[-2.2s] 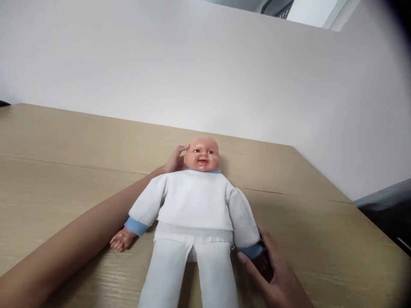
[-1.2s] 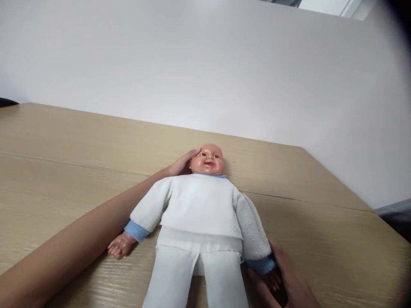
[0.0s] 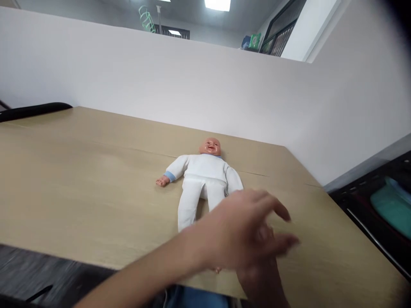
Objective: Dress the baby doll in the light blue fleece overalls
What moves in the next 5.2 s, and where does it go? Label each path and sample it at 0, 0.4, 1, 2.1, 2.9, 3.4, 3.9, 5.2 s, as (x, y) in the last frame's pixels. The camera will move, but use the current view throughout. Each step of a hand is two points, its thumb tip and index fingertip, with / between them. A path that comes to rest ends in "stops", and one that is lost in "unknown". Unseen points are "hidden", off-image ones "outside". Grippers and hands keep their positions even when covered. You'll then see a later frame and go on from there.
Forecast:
light blue fleece overalls: (196, 299) (196, 299) outside outside (204, 230) (213, 213) (213, 211) (224, 257)
left hand: (292, 244)/(292, 225) outside outside outside (203, 207)/(203, 194) (196, 203)/(189, 193) (198, 197)/(189, 196) (214, 275)/(217, 252)
right hand: (233, 239)/(233, 222) outside (224, 288)/(228, 272) outside (221, 218)/(209, 191) (220, 205)/(207, 191) (225, 208)/(209, 196) unknown

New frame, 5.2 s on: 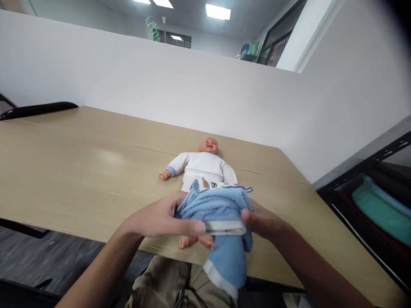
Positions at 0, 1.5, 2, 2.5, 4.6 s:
light blue fleece overalls: (218, 221) (201, 219) (203, 221) (204, 200) (227, 198)
left hand: (210, 228)/(213, 221) (184, 214)/(185, 205) (185, 205)/(187, 198) (187, 191)/(190, 186) (229, 187)/(228, 189)

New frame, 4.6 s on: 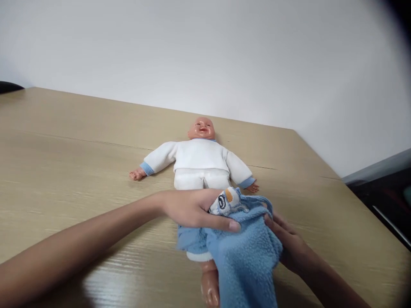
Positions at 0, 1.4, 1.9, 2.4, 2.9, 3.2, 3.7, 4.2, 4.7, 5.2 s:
light blue fleece overalls: (238, 244) (237, 243) (239, 238) (241, 262) (243, 271) (239, 268) (236, 261) (231, 244) (228, 236) (212, 239)
left hand: (243, 234)/(240, 231) (219, 302)/(227, 264) (241, 257)/(229, 266) (226, 266)/(231, 240) (228, 266)/(225, 236) (222, 272)/(226, 233) (221, 275)/(233, 230) (217, 261)/(230, 233) (237, 267)/(232, 233) (188, 236)/(191, 216)
right hand: (263, 221)/(241, 219) (270, 251)/(244, 237) (256, 235)/(241, 214) (235, 272)/(236, 262) (234, 278)/(234, 257) (237, 279)/(235, 256) (233, 274)/(235, 245) (246, 253)/(243, 241) (245, 259)/(238, 233) (245, 214)/(242, 213)

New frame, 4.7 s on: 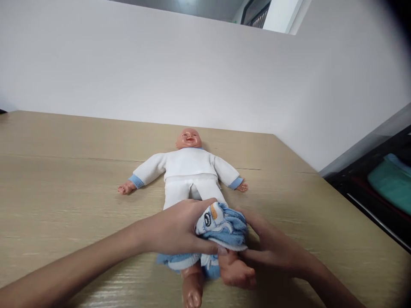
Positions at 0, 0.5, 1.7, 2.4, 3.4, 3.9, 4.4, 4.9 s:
baby doll in white outfit: (191, 175) (191, 175) (191, 175) (191, 175) (190, 180) (191, 182) (191, 177) (186, 182)
light blue fleece overalls: (218, 233) (203, 236) (187, 228) (190, 215) (188, 217) (189, 216) (189, 211) (184, 214)
left hand: (226, 258)/(221, 228) (179, 236)/(181, 217) (162, 197)/(162, 199) unknown
right hand: (237, 253)/(229, 230) (231, 208)/(229, 209) (215, 212)/(215, 214) (219, 184)/(216, 187) (214, 181)/(214, 188) (223, 207)/(214, 185) (221, 185)/(214, 181) (219, 184)/(220, 186)

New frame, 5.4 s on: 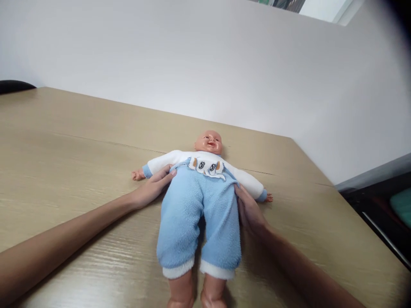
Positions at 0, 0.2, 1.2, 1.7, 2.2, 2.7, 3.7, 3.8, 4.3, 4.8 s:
left hand: (179, 173)/(180, 174) (180, 166)/(182, 169) (180, 165)/(184, 167) (177, 164)/(177, 167) (169, 163)/(173, 163) (168, 168)/(167, 167) (171, 154)/(167, 157) unknown
right hand: (234, 183)/(229, 183) (234, 181)/(229, 178) (237, 186)/(235, 186) (237, 175)/(235, 173) (174, 157)/(169, 155) (180, 150)/(171, 143) (182, 159)/(189, 158) (187, 157)/(194, 153) (198, 156)/(205, 155) (204, 154)/(210, 155)

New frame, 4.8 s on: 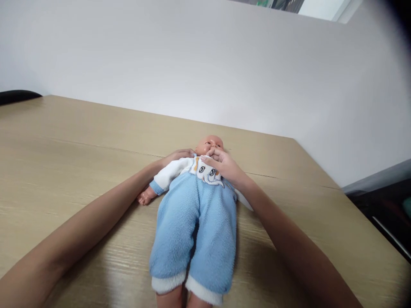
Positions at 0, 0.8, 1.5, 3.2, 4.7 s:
baby doll in white outfit: (204, 183) (201, 190) (201, 193) hidden (199, 197)
left hand: (197, 151)/(195, 153) (233, 174)/(229, 173) (237, 166)/(237, 168) (222, 166)/(225, 163) (237, 189)/(228, 188)
right hand: (201, 159)/(208, 160) (259, 207)/(264, 192) (235, 188)/(230, 179) unknown

